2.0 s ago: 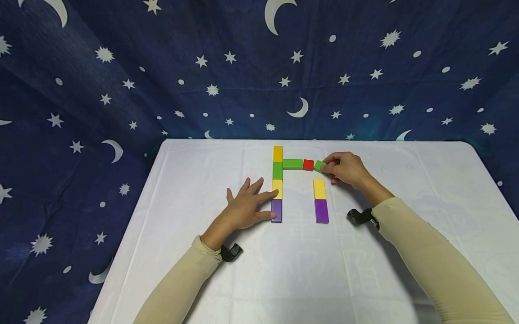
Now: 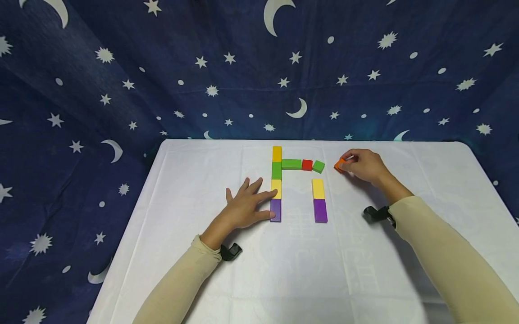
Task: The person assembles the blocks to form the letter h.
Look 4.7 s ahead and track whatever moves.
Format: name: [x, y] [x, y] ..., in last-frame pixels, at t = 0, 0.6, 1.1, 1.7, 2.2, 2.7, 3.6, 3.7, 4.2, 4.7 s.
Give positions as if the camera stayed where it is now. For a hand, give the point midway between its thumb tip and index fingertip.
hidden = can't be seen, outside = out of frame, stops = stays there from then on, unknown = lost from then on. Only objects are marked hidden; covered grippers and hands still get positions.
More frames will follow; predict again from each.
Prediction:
small orange cube: [340, 166] [333, 171] [329, 173] [326, 174] [326, 167] [319, 168] [318, 177] stops
right hand: [343, 162] [337, 169] [334, 171] [331, 171] [328, 163] [322, 165] [325, 176] stops

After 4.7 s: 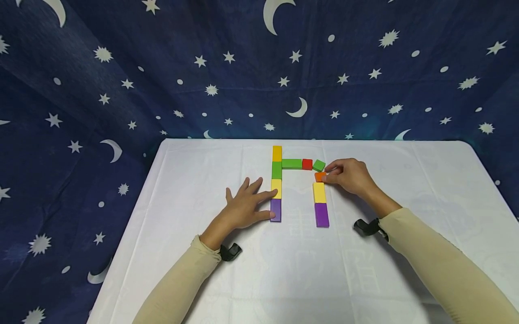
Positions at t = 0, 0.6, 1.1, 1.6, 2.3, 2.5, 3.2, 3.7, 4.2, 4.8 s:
right hand: [327, 176] [327, 175] [325, 177] [325, 191] [327, 190] [327, 190] [327, 189] [327, 189] [326, 211] [327, 218]

